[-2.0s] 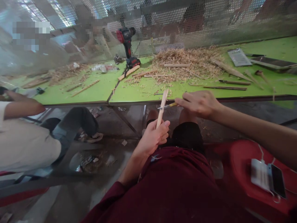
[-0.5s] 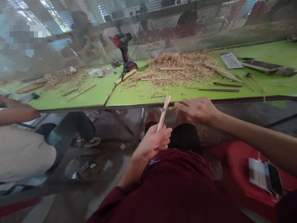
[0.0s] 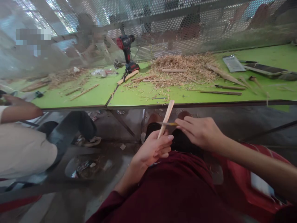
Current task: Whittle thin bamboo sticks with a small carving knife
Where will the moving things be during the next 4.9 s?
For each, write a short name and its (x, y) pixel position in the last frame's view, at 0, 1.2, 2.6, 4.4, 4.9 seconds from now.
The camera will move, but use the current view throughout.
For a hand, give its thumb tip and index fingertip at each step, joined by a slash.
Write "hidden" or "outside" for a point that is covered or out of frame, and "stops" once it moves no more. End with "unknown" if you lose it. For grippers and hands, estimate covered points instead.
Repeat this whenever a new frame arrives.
pale flat bamboo stick: (166, 121) (167, 126) (170, 130) (155, 120) (156, 119)
small carving knife with yellow band: (174, 124) (205, 82) hidden hidden (166, 124)
left hand: (177, 135)/(164, 139) (179, 142)/(166, 145) (174, 143)/(169, 146) (165, 129)/(156, 136) (170, 125)/(163, 133)
right hand: (180, 124)/(176, 121) (205, 82)/(203, 86) unknown

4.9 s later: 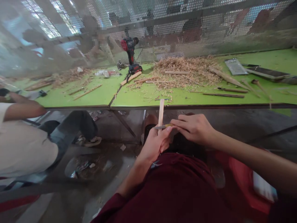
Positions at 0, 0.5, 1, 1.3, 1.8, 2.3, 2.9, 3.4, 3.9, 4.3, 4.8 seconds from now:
pale flat bamboo stick: (161, 120) (172, 126) (166, 120) (167, 119) (164, 123) (166, 122) (167, 125) (165, 122) (168, 123) stops
small carving knife with yellow band: (170, 125) (187, 93) (172, 126) (174, 123) (182, 102) (178, 115) (179, 110) (189, 106) (172, 133) (178, 113) (181, 120)
left hand: (175, 126)/(167, 134) (182, 135)/(168, 140) (179, 127)/(170, 136) (181, 127)/(172, 134) (179, 128)/(166, 134) (178, 130)/(166, 136) (179, 135)/(166, 139) (173, 133)/(165, 139) (181, 134)/(173, 139) (182, 138)/(169, 142) (184, 134)/(172, 143)
right hand: (175, 126)/(170, 123) (187, 96)/(185, 95) (178, 127)/(174, 125) (179, 124)/(174, 120) (181, 102)/(180, 104) (183, 116)/(179, 113) (184, 110)/(178, 108) (191, 107)/(185, 105) (179, 133)/(174, 131) (184, 113)/(180, 110) (185, 122)/(179, 121)

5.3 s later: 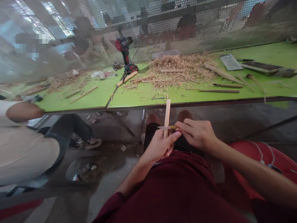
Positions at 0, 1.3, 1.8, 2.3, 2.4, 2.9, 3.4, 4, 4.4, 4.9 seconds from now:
pale flat bamboo stick: (167, 121) (167, 119) (172, 123) (171, 123) (176, 128) (178, 140) (175, 125) (168, 121) (167, 121) (165, 116)
small carving knife with yellow band: (173, 127) (173, 129) (202, 93) (186, 119) (184, 120) (173, 129) (194, 116) (181, 117) (180, 112) (174, 121)
left hand: (181, 131)/(172, 139) (182, 128)/(171, 139) (185, 136)/(173, 146) (171, 127)/(173, 143) (172, 128)/(174, 148) (157, 116)/(160, 132) (157, 122)/(156, 133) (170, 129)/(164, 139) (170, 132)/(165, 141) (170, 130)/(163, 139)
right hand: (179, 129)/(174, 125) (181, 126)/(175, 125) (203, 93)/(199, 95) (181, 124)/(176, 127) (178, 125)/(175, 128) (170, 133)/(172, 138) (191, 123)/(190, 123) (185, 119)/(180, 119) (183, 117)/(179, 114) (180, 121)/(175, 119)

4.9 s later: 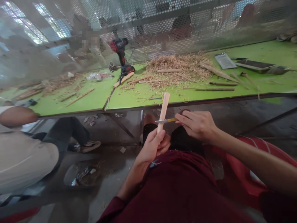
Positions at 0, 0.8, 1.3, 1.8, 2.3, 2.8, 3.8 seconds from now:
pale flat bamboo stick: (162, 115) (163, 115) (162, 115) (163, 118) (160, 115) (160, 121) (137, 91)
small carving knife with yellow band: (172, 120) (176, 113) (170, 118) (178, 105) (167, 118) (200, 77) (192, 91)
left hand: (168, 130)/(162, 139) (165, 129)/(161, 141) (168, 130)/(162, 139) (169, 130)/(164, 140) (164, 126)/(162, 134) (163, 133)/(160, 142) (132, 100)/(129, 105)
right hand: (178, 120)/(173, 118) (182, 116)/(176, 114) (177, 118)/(172, 115) (183, 106)/(179, 105) (171, 118)/(171, 115) (196, 77)/(199, 79) (193, 90)/(190, 90)

